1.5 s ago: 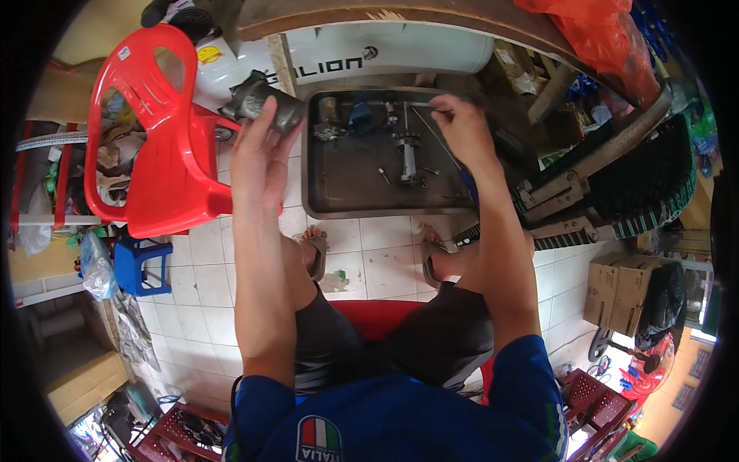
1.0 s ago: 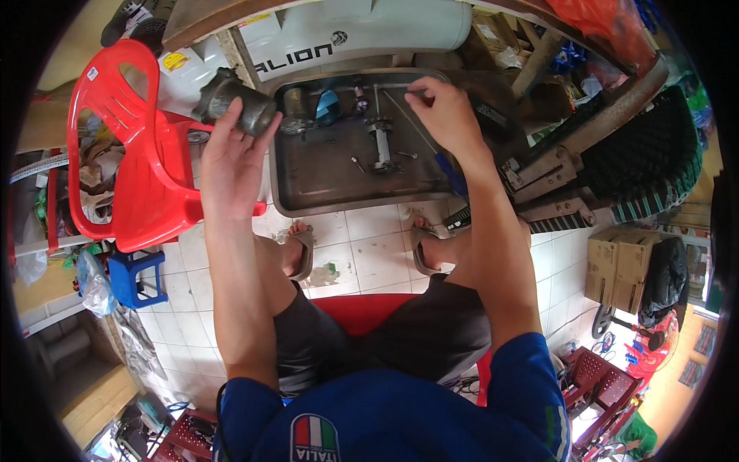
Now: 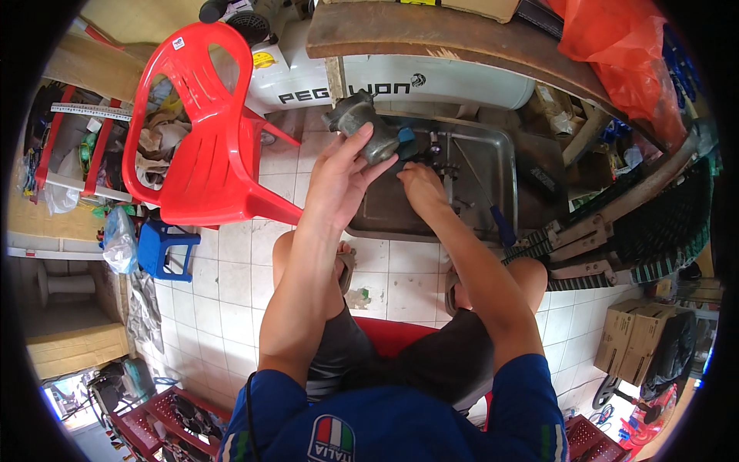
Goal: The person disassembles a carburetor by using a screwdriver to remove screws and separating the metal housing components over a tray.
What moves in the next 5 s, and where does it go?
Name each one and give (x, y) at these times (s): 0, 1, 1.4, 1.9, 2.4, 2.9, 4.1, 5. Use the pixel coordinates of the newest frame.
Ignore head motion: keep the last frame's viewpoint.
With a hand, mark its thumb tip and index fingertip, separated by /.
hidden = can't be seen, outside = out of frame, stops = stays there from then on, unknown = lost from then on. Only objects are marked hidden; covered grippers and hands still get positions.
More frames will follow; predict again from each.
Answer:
cylindrical metal motor housing: (363, 127) (391, 142) (397, 146) (395, 147) (405, 146) (410, 154) (421, 161) (435, 175)
small metal screw: hidden (460, 140) (461, 141) (458, 144) (463, 134) (428, 164) (432, 161) hidden
left hand: (364, 128)/(371, 123) (388, 133)/(393, 128) (389, 129)/(396, 127) (391, 132)/(386, 124) (417, 152)/(383, 125) (437, 184)/(393, 133) (446, 193)/(408, 139) (420, 153)/(430, 158)
right hand: (404, 181)/(401, 177) (474, 137)/(458, 139) (476, 138)/(461, 138) (473, 140)/(458, 143) (476, 144)/(465, 133) (435, 173)/(434, 162) (441, 169)/(441, 159) (448, 160)/(453, 153)

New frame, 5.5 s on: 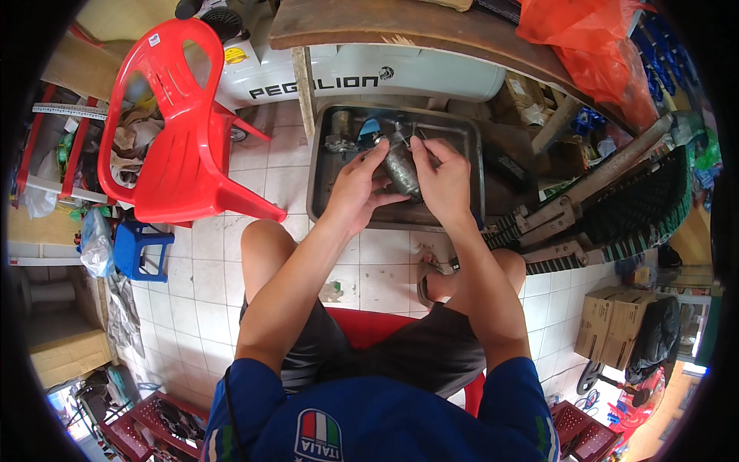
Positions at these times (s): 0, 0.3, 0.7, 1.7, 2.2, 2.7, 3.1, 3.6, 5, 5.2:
cylindrical metal motor housing: (398, 163) (400, 164) (389, 154) (345, 125) (346, 128) (347, 129) (347, 131) (334, 131) (331, 128) (327, 127)
long blue-handled screwdriver: hidden hidden (453, 185) (460, 162) (426, 178) (420, 174) (414, 182) (409, 176) (410, 159) (408, 155)
left hand: (382, 143)/(395, 149) (383, 141)/(397, 150) (364, 131)/(386, 140) (317, 109)/(338, 113) (322, 111)/(340, 114) (327, 111)/(342, 114) (330, 112)/(336, 113) (316, 115)/(324, 113) (306, 114)/(316, 112) (302, 114)/(313, 110)
right hand: (411, 146)/(416, 146) (411, 143)/(415, 146) (452, 151)/(465, 151) (494, 217)/(496, 204) (465, 223)/(470, 208) (463, 221)/(467, 206) (446, 239)/(458, 224) (447, 234)/(455, 214) (482, 204)/(474, 199) (484, 201)/(474, 197)

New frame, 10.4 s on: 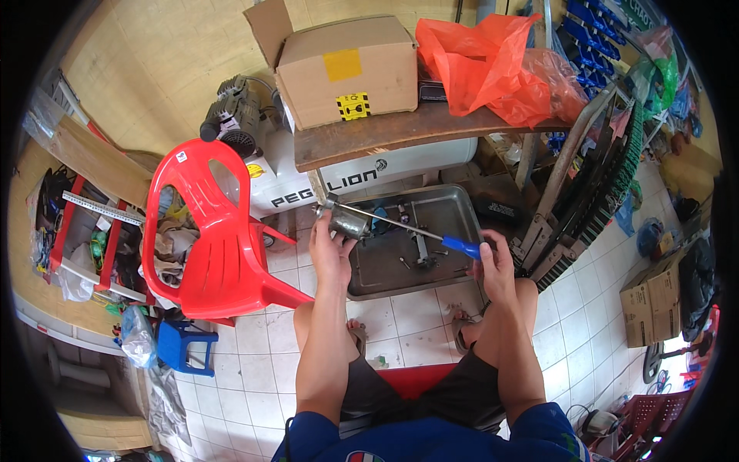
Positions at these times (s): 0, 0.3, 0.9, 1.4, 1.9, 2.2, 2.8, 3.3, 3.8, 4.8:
right hand: (481, 247)/(477, 238) (479, 248)/(475, 241) (483, 246)/(476, 241) (477, 249)/(471, 243) (481, 246)/(474, 237) (480, 243)/(472, 239) (476, 249)/(476, 241) (479, 244)/(473, 243) (476, 245)/(472, 247) (474, 251)/(465, 250)

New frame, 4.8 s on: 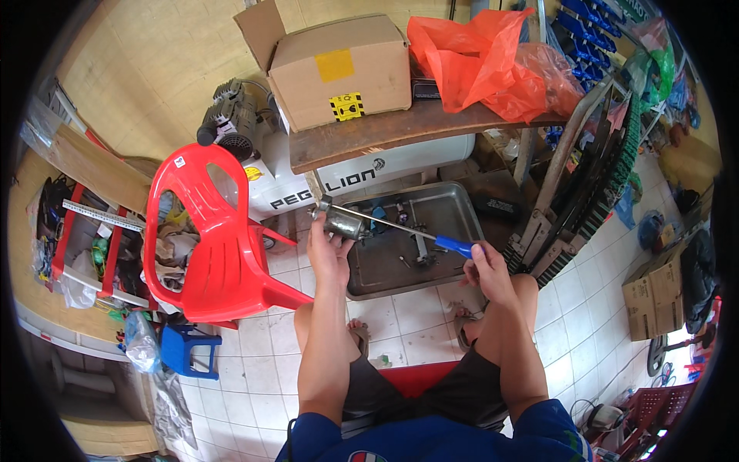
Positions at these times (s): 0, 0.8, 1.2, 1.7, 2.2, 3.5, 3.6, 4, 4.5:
right hand: (472, 248)/(464, 247) (480, 238)/(467, 247) (481, 243)/(467, 242) (473, 248)/(463, 240) (478, 245)/(471, 235) (473, 245)/(464, 242) (473, 243)/(464, 243) (466, 250)/(474, 228) (465, 256)/(469, 236)

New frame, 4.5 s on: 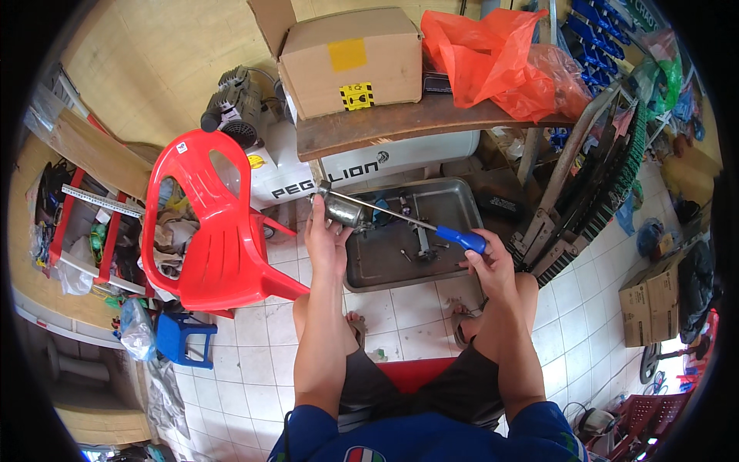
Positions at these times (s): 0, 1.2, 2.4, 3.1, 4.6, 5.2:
cylindrical metal motor housing: (341, 208) (342, 210) (358, 207) (364, 209) (408, 210) (364, 204)
long blue-handled screwdriver: (408, 218) (419, 219) (471, 223) (467, 229) (455, 232) (455, 232)
left hand: (316, 200)/(328, 199) (324, 200)/(325, 200) (378, 212)/(340, 186) (371, 206)/(364, 198) (381, 204)/(390, 204) (354, 200)/(343, 190)
right hand: (468, 252)/(473, 232) (493, 233)/(481, 228) (504, 231)/(505, 230) (478, 268)/(487, 248) (426, 217)/(398, 222) (409, 221)/(398, 227)

